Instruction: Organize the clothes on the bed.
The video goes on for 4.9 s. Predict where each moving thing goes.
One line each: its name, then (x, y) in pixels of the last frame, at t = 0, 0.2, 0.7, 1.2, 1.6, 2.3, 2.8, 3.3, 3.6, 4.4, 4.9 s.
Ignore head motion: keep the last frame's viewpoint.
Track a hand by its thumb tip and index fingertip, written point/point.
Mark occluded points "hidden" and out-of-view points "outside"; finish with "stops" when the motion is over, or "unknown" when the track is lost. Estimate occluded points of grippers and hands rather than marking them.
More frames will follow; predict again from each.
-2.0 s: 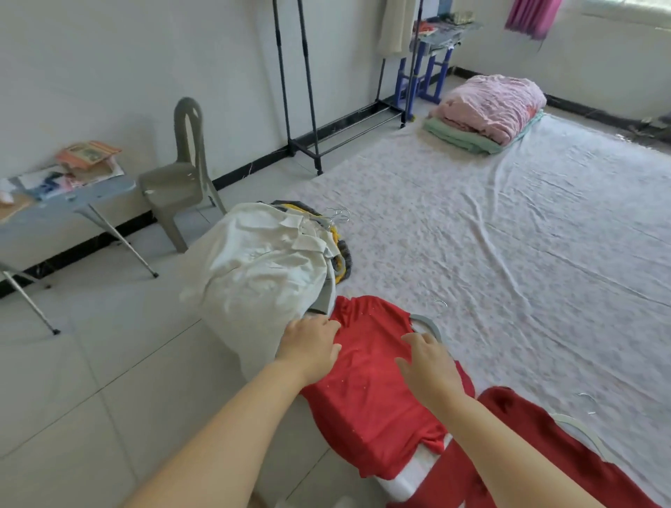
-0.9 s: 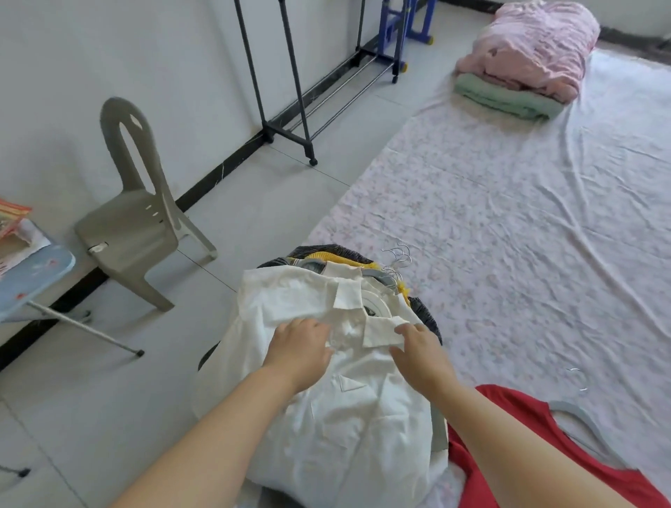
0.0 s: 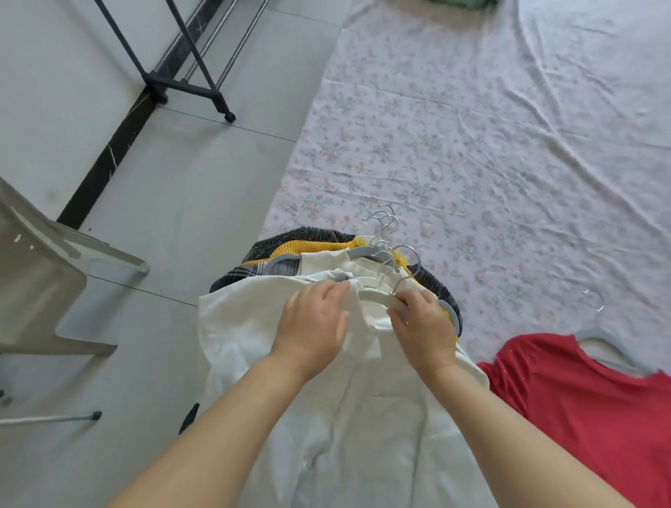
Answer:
plain white collared shirt on hanger: (356, 403) (361, 431) outside outside hidden outside outside outside outside outside outside
left hand: (347, 305)/(348, 272) (379, 322)/(385, 282) outside unknown
right hand: (393, 307)/(398, 296) (407, 340)/(411, 330) outside unknown

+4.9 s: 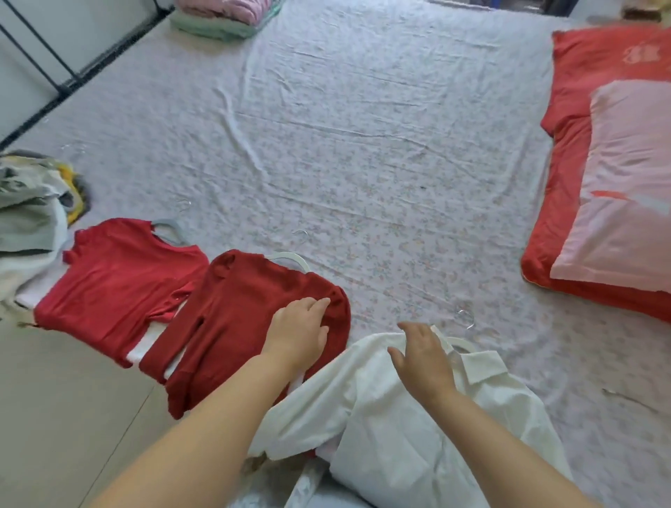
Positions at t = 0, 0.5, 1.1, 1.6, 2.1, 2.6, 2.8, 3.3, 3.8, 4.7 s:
olive green buttoned shirt on hanger: (23, 209) (23, 209) (23, 209) (23, 209) (23, 209) (23, 209) (23, 209) (1, 254) outside outside
left hand: (328, 319)/(328, 289) (67, 366)/(65, 328) outside outside outside outside outside outside outside outside
right hand: (390, 341)/(399, 317) (154, 359)/(166, 324) outside outside outside outside outside (32, 182)/(41, 181) outside outside

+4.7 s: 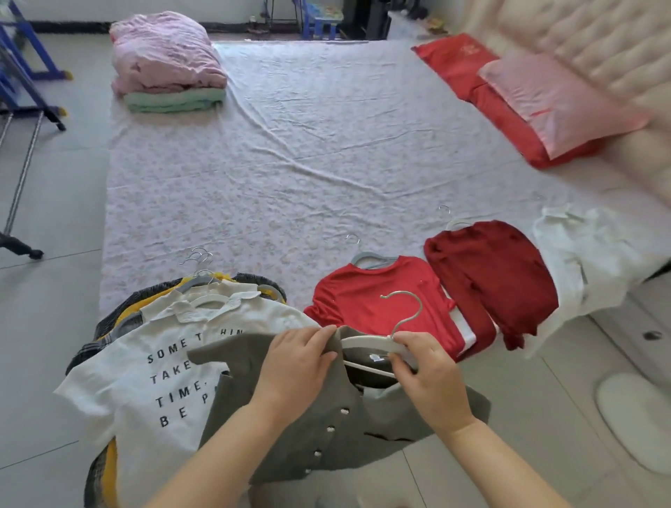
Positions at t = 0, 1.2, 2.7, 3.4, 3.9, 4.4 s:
olive green buttoned shirt on hanger: (338, 414) (417, 329) (384, 304) stops
white shirt with black lettering on hanger: (178, 372) (178, 372) (178, 372) (178, 372) (205, 368) (202, 353)
left hand: (329, 365)/(333, 334) (413, 261)/(406, 243) (266, 285)/(254, 273) (168, 323)/(166, 309) (171, 328)/(170, 311) (167, 287)/(156, 265)
right hand: (393, 359)/(392, 338) (453, 244)/(448, 235) (314, 269)/(304, 261) (223, 294)/(221, 290) (222, 293)/(219, 290) (220, 296)/(211, 288)

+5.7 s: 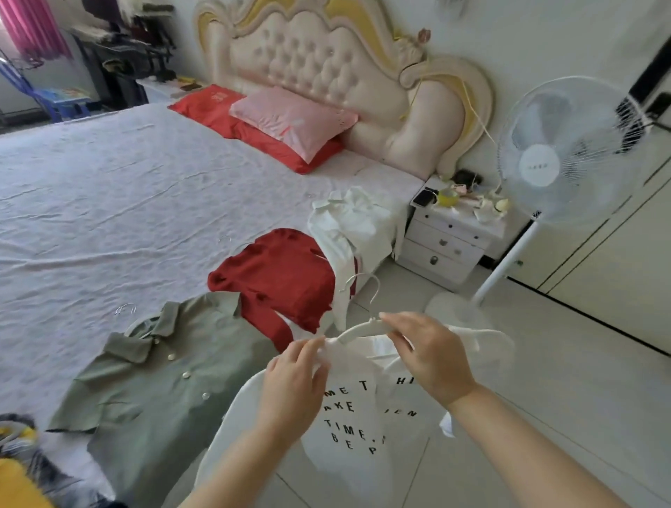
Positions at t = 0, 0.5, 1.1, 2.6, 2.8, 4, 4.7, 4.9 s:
white shirt with black lettering on hanger: (362, 408) (428, 315) (411, 231) (358, 220) (359, 225) (335, 236) stops
left hand: (326, 357)/(326, 330) (409, 269)/(402, 241) (403, 201)/(397, 185) (328, 186)/(318, 182) (327, 190)/(320, 189) (301, 214)/(282, 216) (237, 370)/(202, 387) (159, 437)/(112, 463)
right hand: (392, 336)/(385, 315) (452, 247)/(448, 230) (427, 182)/(421, 171) (334, 173)/(329, 172) (333, 181)/(328, 181) (302, 198)/(287, 198) (232, 318)/(206, 324) (171, 367)/(142, 373)

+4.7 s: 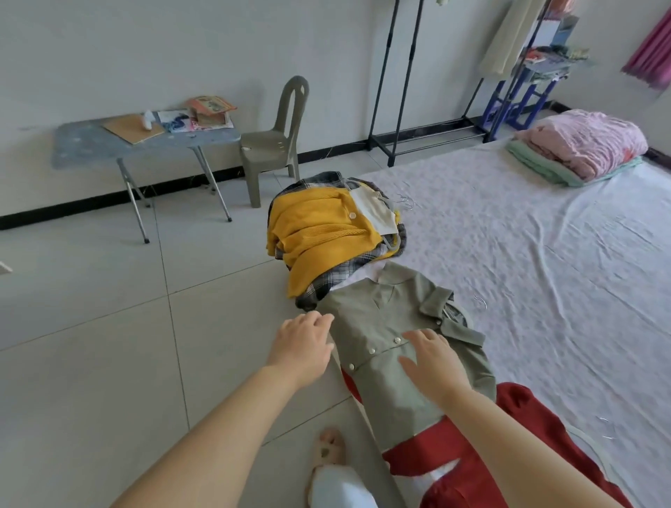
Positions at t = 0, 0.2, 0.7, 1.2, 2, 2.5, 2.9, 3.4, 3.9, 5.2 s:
yellow cardigan with white top on hanger: (325, 230) (325, 230) (325, 230) (325, 230) (325, 230) (342, 231) (340, 204) (317, 167) (277, 168) (293, 478)
left hand: (333, 334)/(332, 304) (311, 276)/(310, 254) (298, 190)/(301, 176) (313, 159)/(322, 151) (358, 178)/(365, 174) (354, 188)/(362, 185) (361, 164)/(369, 160) (343, 142)/(357, 134) (296, 133)/(313, 131) (325, 434)/(368, 448)
right hand: (401, 351)/(401, 326) (369, 296)/(372, 279) (345, 216)/(352, 207) (347, 191)/(359, 188) (385, 197)/(391, 200) (390, 205)/(395, 207) (379, 184)/(382, 182) (355, 145)/(363, 133) (304, 153)/(312, 139) outside

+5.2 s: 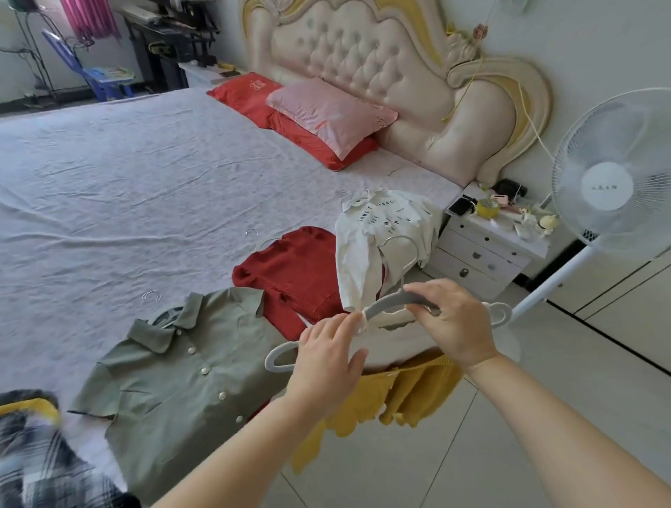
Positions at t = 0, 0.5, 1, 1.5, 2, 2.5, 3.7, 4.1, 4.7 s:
yellow cardigan with white top on hanger: (383, 382) (391, 283) (357, 253) (324, 247) (306, 258) (307, 260) (267, 275) (267, 275) hidden
left hand: (365, 345)/(363, 310) (373, 255)/(367, 233) (340, 213)/(330, 199) (288, 208)/(279, 199) (265, 227)/(254, 222) (265, 231)/(253, 227) (167, 358)/(133, 368) outside outside
right hand: (410, 306)/(407, 286) (399, 226)/(396, 211) (353, 190)/(347, 179) (298, 188)/(293, 184) (272, 214)/(268, 213) (279, 233)/(272, 229) (194, 310)/(170, 307) (111, 452)/(74, 452) outside

